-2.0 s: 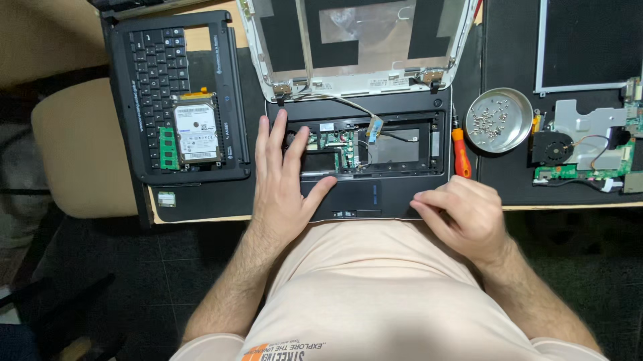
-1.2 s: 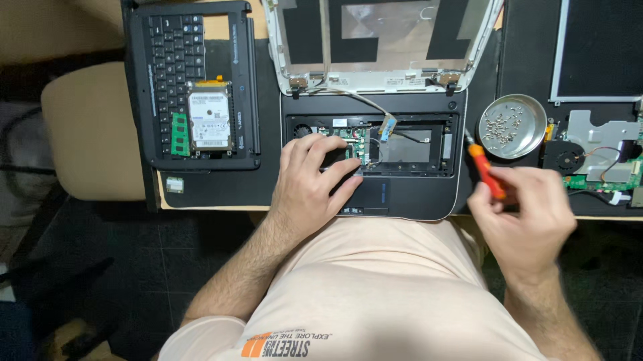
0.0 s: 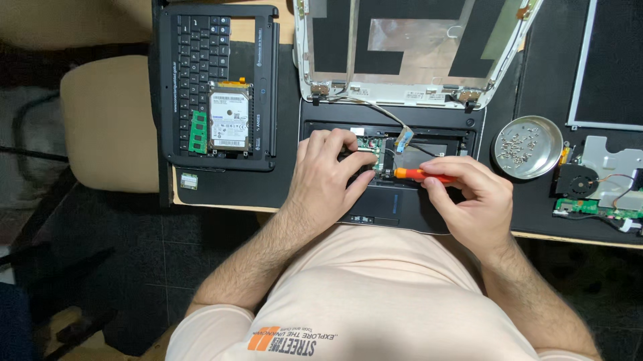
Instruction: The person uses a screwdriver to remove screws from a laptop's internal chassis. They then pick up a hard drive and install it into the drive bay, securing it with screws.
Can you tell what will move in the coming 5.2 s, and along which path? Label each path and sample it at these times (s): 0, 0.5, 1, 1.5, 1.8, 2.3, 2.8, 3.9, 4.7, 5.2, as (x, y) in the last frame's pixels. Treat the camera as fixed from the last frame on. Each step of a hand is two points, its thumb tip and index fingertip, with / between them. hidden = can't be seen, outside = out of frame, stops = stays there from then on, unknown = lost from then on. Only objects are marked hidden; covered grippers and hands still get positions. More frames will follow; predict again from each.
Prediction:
red and orange screwdriver: (417, 174) (424, 175) (429, 161) (425, 147) (421, 150) (421, 154) (421, 154) (417, 159) stops
left hand: (370, 172)/(369, 162) (376, 164)/(370, 166) (377, 200)/(372, 177) (379, 204)/(375, 174) stops
right hand: (427, 175)/(426, 168) (435, 174)/(434, 169) (435, 160)/(440, 151) (404, 151)/(432, 133) (403, 153)/(429, 137) (400, 155)/(427, 144) (401, 154)/(427, 144) (398, 159)/(421, 149) stops

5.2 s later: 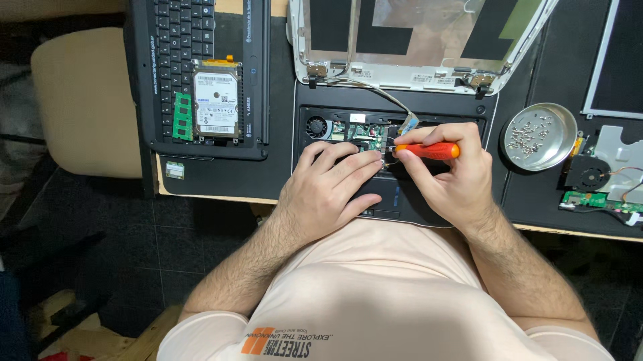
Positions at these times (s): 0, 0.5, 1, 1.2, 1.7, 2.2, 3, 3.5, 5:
left hand: (383, 197)/(381, 162) (382, 197)/(380, 162) (384, 196)/(379, 162) (381, 199)/(378, 168) (386, 212)/(382, 174) (389, 220)/(387, 167) stops

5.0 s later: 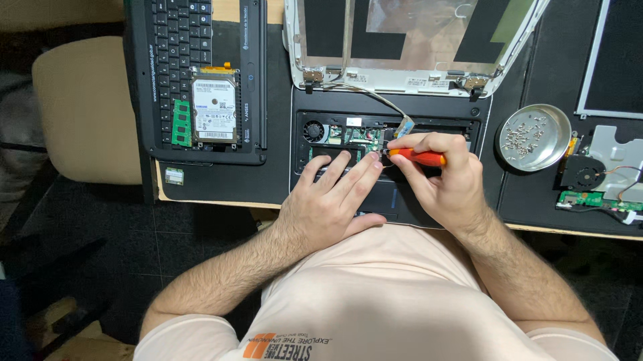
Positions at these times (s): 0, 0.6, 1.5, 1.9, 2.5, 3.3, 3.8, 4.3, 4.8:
red and orange screwdriver: (414, 156) (417, 156) (492, 177) (493, 169) (488, 163) stops
hard drive with white label: (214, 106) (214, 106) (214, 106) (214, 106) (214, 106) (214, 106) (214, 106) (218, 109) (201, 108)
left hand: (386, 223)/(381, 165) (387, 223)/(382, 165) (363, 193)/(339, 205) (366, 194)/(339, 209) (367, 198)/(343, 206) (360, 198)/(336, 206) (319, 227)/(317, 221) (241, 126)/(180, 104) (222, 125)/(155, 98)
right hand: (395, 155)/(416, 149) (397, 154)/(418, 148) (478, 204)/(497, 193) (483, 185)/(491, 183) (496, 188)/(485, 188) (500, 206)/(496, 210) (376, 221)/(390, 227) (374, 213)/(389, 228) (371, 218)/(391, 230)

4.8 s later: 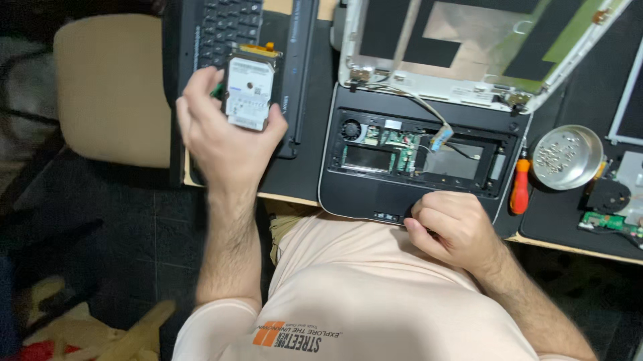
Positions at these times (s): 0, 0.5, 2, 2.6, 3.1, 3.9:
hard drive with white label: (249, 90) (433, 190) (471, 214) (479, 203) (464, 179) (451, 160)
left hand: (267, 110)/(211, 75) (435, 225)/(411, 151) (436, 120)/(448, 124) (430, 147)/(425, 158) (419, 167)/(421, 166) (410, 157)/(409, 158)
right hand: (407, 216)/(424, 229) (448, 214)/(437, 196) (450, 238)/(479, 190) (463, 229)/(487, 186) (454, 203)/(464, 179) (467, 194)/(444, 167)

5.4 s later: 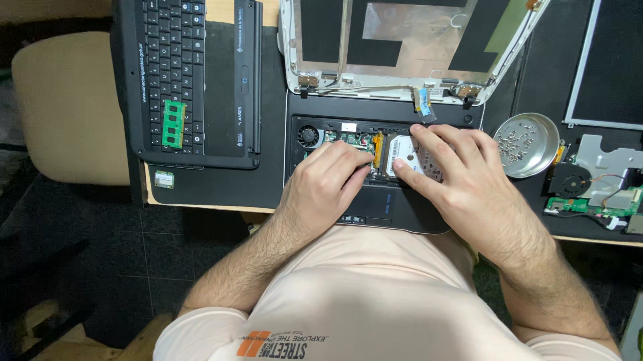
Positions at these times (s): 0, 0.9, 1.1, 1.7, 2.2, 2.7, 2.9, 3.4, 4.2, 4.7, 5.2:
red and orange screwdriver: (498, 161) (498, 161) (498, 161) (498, 161) (498, 161) (498, 161) (498, 161) (488, 170) (557, 233) (473, 176) (468, 175)
left hand: (367, 165)/(370, 159) (371, 166)/(372, 161) (371, 168)/(373, 160) (373, 169)/(371, 160) (375, 171)/(374, 163) (377, 174)/(375, 166) (380, 176)/(378, 168) (383, 178)/(384, 174) (441, 202)/(453, 157) (452, 206)/(438, 154) (444, 205)/(432, 155)
right hand: (425, 175)/(398, 164) (426, 179)/(399, 164) (424, 184)/(400, 165) (427, 180)/(399, 161) (428, 173)/(401, 160) (425, 182)/(409, 161) (428, 198)/(431, 189) (481, 192)/(488, 182) (585, 248)/(561, 222) (441, 164)/(465, 171) (458, 156)/(460, 171)

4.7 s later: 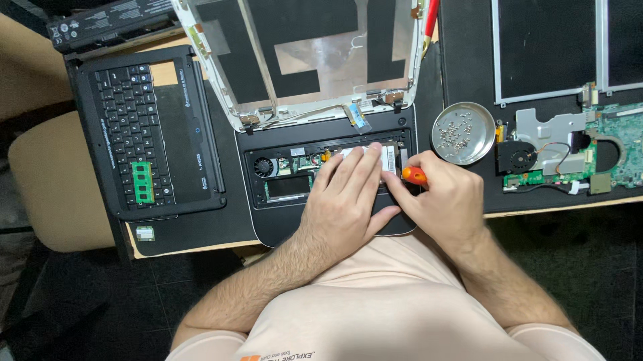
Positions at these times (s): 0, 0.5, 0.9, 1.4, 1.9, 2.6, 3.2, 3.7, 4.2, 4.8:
red and orange screwdriver: (414, 175) (416, 174) (416, 176) (459, 176) (446, 147) (441, 150) (437, 154) (452, 185) (448, 186) (446, 188)
right hand: (389, 168)/(412, 171) (407, 158)/(411, 171) (406, 159)/(410, 173) (438, 169)/(439, 171) (423, 135)/(453, 138) (416, 134)/(446, 140) (415, 138)/(441, 145) (428, 174)/(461, 176) (422, 175)/(454, 179) (422, 176)/(453, 181)

